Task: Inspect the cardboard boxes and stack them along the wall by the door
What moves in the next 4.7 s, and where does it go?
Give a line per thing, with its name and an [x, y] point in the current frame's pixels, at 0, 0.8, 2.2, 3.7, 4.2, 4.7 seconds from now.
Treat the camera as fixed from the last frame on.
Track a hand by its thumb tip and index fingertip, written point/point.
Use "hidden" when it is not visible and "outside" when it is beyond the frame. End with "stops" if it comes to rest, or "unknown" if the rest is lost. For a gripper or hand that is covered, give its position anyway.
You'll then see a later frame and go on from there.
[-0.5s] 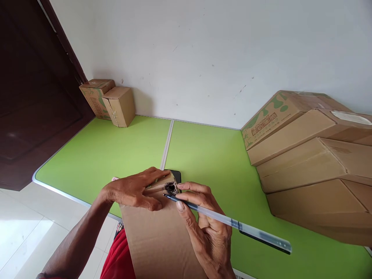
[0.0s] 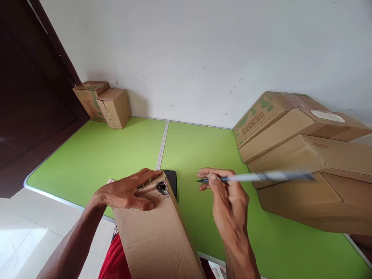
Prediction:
long plain cardboard box: [156, 235] [149, 232] [152, 228] [154, 241] [154, 243] [153, 244]
pen: [253, 177] [182, 170] [190, 178] stops
black smartphone: [171, 183] [171, 183] [238, 202] hidden hidden hidden
left hand: [151, 208]/[163, 174] [143, 209]/[157, 174] [151, 206]/[165, 176] [159, 220]/[171, 179] unknown
right hand: [205, 175]/[200, 178] [179, 184]/[186, 183] [245, 190]/[223, 183] unknown

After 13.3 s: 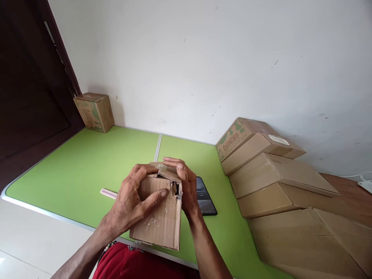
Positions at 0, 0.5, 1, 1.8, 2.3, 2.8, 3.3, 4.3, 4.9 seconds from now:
small plain cardboard box: [157, 208] [158, 210] [154, 205] [149, 197] [162, 198] [169, 200] [168, 199] [161, 198] [162, 198]
pen: hidden hidden hidden [198, 177] hidden hidden hidden hidden [187, 195]
left hand: [165, 189]/[162, 173] [165, 190]/[163, 174] [155, 186]/[156, 169] [154, 172]/[155, 161] [169, 173]/[163, 159] [173, 178]/[174, 170] [172, 175]/[172, 169] [165, 175]/[161, 169] [165, 174]/[162, 168]
right hand: [179, 163]/[163, 165] [175, 193]/[171, 170] [182, 195]/[185, 170] [188, 181]/[190, 190] [212, 190]/[205, 189] [199, 192]/[199, 189] [201, 194]/[199, 196] unknown

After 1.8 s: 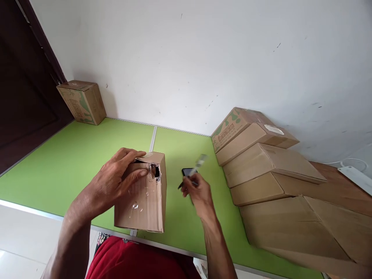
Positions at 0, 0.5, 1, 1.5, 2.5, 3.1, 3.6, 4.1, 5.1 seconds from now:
small plain cardboard box: [141, 194] [155, 193] [162, 195] [161, 195] [152, 194] [154, 193] [155, 196] [136, 211] [151, 197]
pen: [193, 171] [245, 210] [241, 220] [247, 219] hidden [175, 185] stops
black smartphone: [188, 175] [188, 175] [188, 175] [188, 175] [188, 175] [202, 186] hidden hidden hidden
left hand: [146, 167]/[148, 155] [163, 167]/[156, 152] [167, 172]/[168, 164] [165, 169]/[165, 163] [158, 170]/[155, 163] [158, 169]/[155, 162] [161, 171]/[161, 165] [150, 180]/[143, 188] [162, 173]/[161, 166]
right hand: [183, 174]/[185, 182] [207, 185]/[201, 184] [194, 186]/[194, 183] [196, 188]/[194, 191] unknown

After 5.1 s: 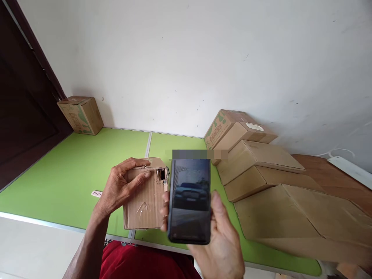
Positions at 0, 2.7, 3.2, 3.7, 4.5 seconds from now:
small plain cardboard box: [144, 195] [210, 186] stops
green-printed coconut cardboard box: [81, 115] [81, 115] [81, 115] [84, 120] [102, 154]
black smartphone: [190, 198] [177, 177] stops
left hand: [151, 172]/[151, 166] [202, 161]/[193, 143] [72, 121]/[66, 120] [66, 124]/[78, 128] [67, 166]/[80, 154]

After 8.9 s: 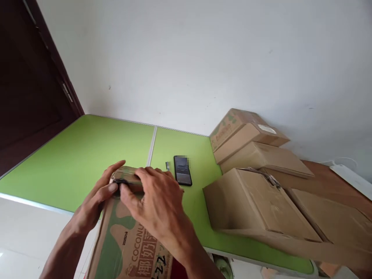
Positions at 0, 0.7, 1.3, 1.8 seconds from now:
green-printed coconut cardboard box: [135, 232] [136, 219] [146, 224] [141, 232]
pen: [168, 168] [171, 174] [238, 182] [181, 209]
left hand: [114, 179]/[123, 163] [109, 186]/[118, 164] [122, 204]/[127, 162] [135, 214]/[132, 163]
right hand: [122, 183]/[132, 182] [174, 180]/[175, 188] [204, 168]/[204, 169] [154, 200]/[148, 189]

